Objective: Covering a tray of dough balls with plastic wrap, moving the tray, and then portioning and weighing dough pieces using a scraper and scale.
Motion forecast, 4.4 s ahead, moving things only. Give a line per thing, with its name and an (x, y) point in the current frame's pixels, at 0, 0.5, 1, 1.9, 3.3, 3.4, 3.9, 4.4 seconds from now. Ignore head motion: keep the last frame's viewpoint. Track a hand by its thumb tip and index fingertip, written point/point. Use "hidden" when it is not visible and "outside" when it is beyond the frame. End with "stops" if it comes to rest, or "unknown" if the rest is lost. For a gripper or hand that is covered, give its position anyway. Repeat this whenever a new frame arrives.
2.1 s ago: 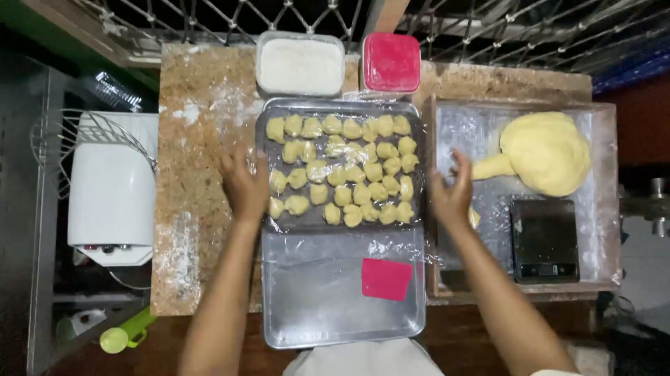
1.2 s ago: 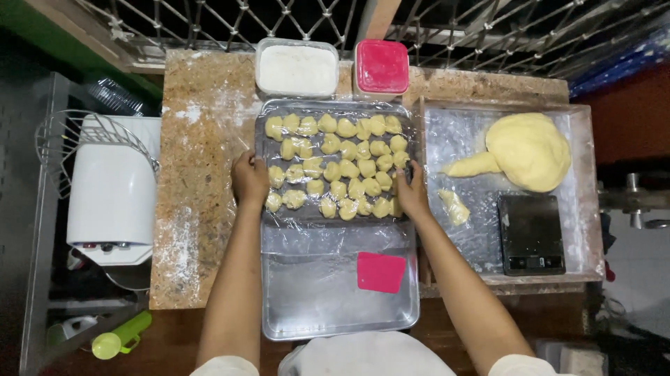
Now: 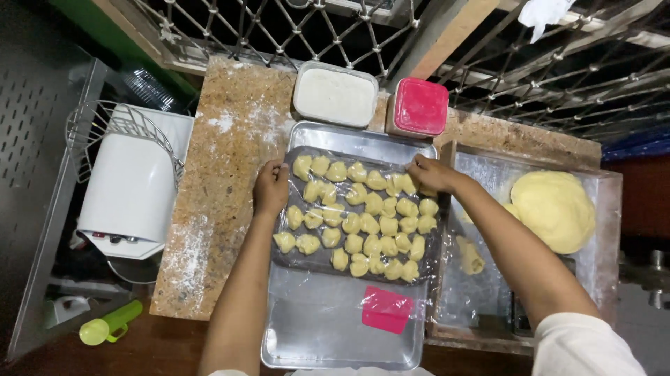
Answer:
plastic-wrapped dark tray of dough balls: (356, 217) (352, 254) (335, 305) (332, 331) outside outside outside outside
left hand: (286, 167)/(284, 165) (272, 199)/(280, 203) (245, 243)/(264, 245) (193, 306)/(219, 296) unknown
right hand: (407, 168)/(413, 173) (407, 206)/(412, 210) (390, 228)/(392, 232) (427, 285)/(405, 283) unknown

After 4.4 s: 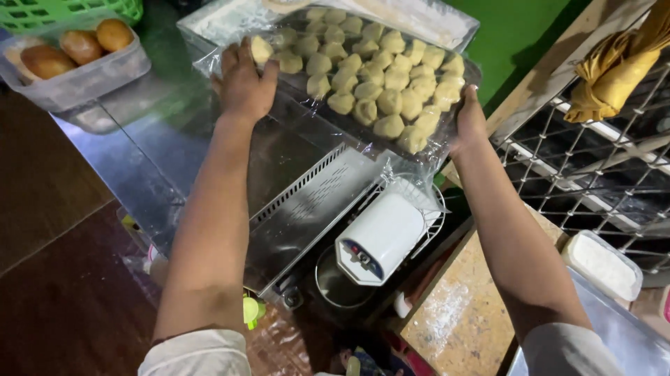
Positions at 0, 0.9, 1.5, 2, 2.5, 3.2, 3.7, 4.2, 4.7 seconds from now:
plastic-wrapped dark tray of dough balls: (361, 75) (359, 69) (350, 67) (350, 67) (350, 67) hidden hidden hidden hidden
left hand: (274, 60)/(246, 39) (257, 56)/(236, 49) (234, 50)/(218, 31) (338, 96)/(320, 53) unknown
right hand: (459, 88)/(429, 89) (458, 81)/(444, 83) (467, 130)/(457, 144) (532, 268)/(525, 270) outside outside outside outside outside

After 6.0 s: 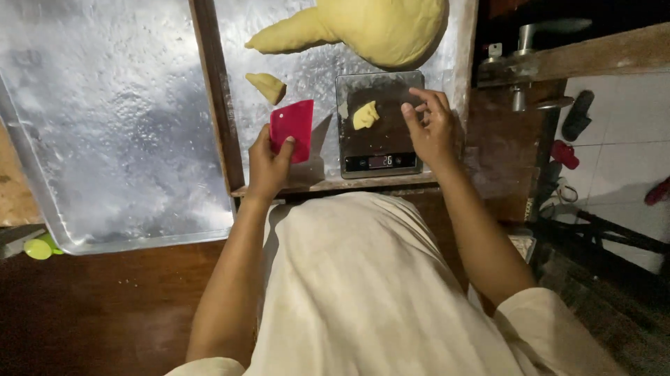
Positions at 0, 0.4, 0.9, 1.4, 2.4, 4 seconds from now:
pink dough scraper: (293, 127) (290, 130) (269, 94) (289, 79) (284, 114) hidden
small dough portion: (365, 115) (365, 115) (365, 115) (365, 115) (376, 110) outside
left hand: (290, 138)/(287, 130) (287, 137)/(283, 128) (270, 101)/(264, 99) (287, 89)/(281, 82) (283, 140)/(274, 119) (228, 168)/(227, 137)
right hand: (405, 104)/(410, 91) (392, 110)/(389, 101) (283, 85)/(281, 83) (302, 87)/(302, 93) (383, 105)/(383, 92) outside

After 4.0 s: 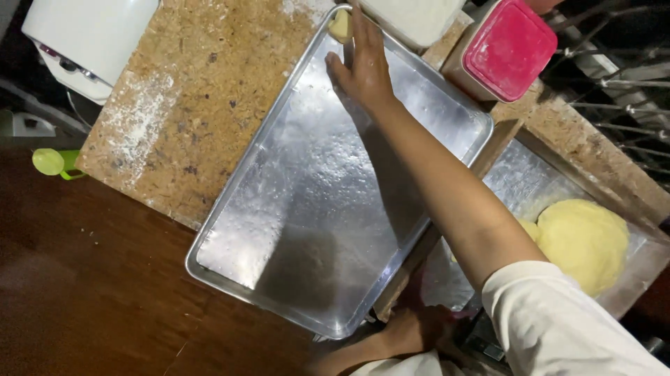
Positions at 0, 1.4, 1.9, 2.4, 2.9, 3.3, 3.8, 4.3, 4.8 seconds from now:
pink dough scraper: hidden outside (561, 345) (571, 312) (511, 325) (537, 341) (528, 299) (531, 279) (501, 311)
wedge-shaped dough piece: (488, 266) (488, 266) (539, 332) stops
tiny dough scrap: hidden hidden hidden hidden (547, 302) (547, 302) (511, 274) (499, 268) (488, 262)
left hand: (439, 325)/(469, 311) outside/(547, 369) (541, 361)/(552, 341) (549, 321)/(556, 310) (514, 328)/(503, 316) (534, 347)/(528, 336) (514, 312)/(521, 301) (512, 290)/(523, 279) (491, 324)/(490, 312)
right hand: (333, 51)/(355, 7) (604, 374)/(626, 365) (549, 352)/(557, 339) (539, 347)/(550, 342) (611, 362)/(611, 351) (585, 371)/(584, 358) (508, 275)/(505, 274) (548, 320)/(543, 309) (576, 356)/(581, 349)

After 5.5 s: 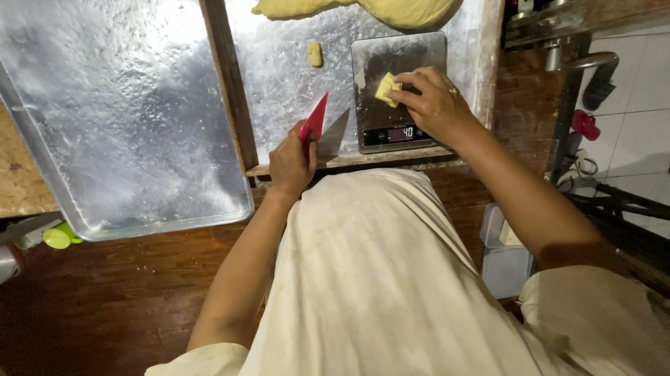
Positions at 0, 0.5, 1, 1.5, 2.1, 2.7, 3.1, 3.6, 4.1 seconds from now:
pink dough scraper: (315, 118) (315, 118) (316, 118) (287, 122) (115, 97) (123, 96) (128, 95) (119, 97) (131, 92)
long dough strip: (293, 7) (293, 7) (293, 7) (293, 7) hidden hidden hidden hidden outside
wedge-shaped dough piece: (388, 90) (385, 88) (388, 84) (403, 84) outside outside outside outside outside
left hand: (310, 142)/(305, 122) (311, 141)/(305, 123) (311, 142)/(307, 123) (280, 139)/(280, 125) (113, 106)/(116, 105) (123, 105)/(125, 106) (130, 105)/(128, 105) (119, 105)/(117, 105) (128, 92)/(119, 91)
right hand: (414, 103)/(391, 95) (388, 86)/(383, 76) (385, 92)/(381, 78) (398, 78)/(399, 65) outside outside outside outside (280, 5)/outside

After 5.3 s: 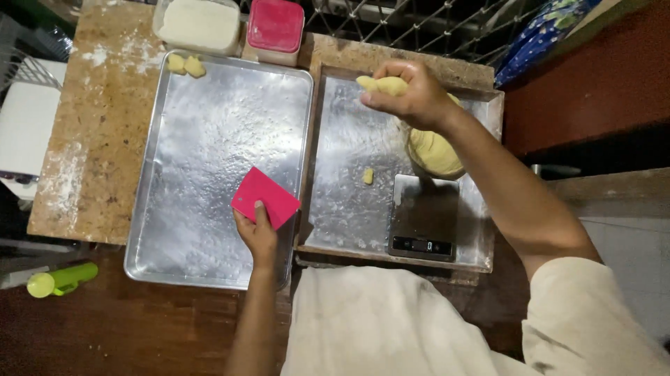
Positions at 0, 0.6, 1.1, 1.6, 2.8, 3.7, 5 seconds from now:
pink dough scraper: (265, 198) (274, 189) (265, 209) (321, 195) (386, 194) (461, 199) (448, 204)
long dough strip: (393, 89) (469, 51) (340, 98) (342, 156) (341, 147) stops
left hand: (257, 202)/(248, 195) (274, 194)/(259, 186) (265, 211)/(249, 206) (321, 199)/(316, 191) (387, 197)/(383, 191) (446, 210)/(449, 204) (434, 212)/(441, 200)
right hand: (365, 99)/(376, 93) (399, 25)/(413, 36) (339, 125)/(342, 115) (365, 221)/(360, 205) (457, 208)/(467, 193) (437, 236)/(442, 238) (449, 219)/(446, 224)

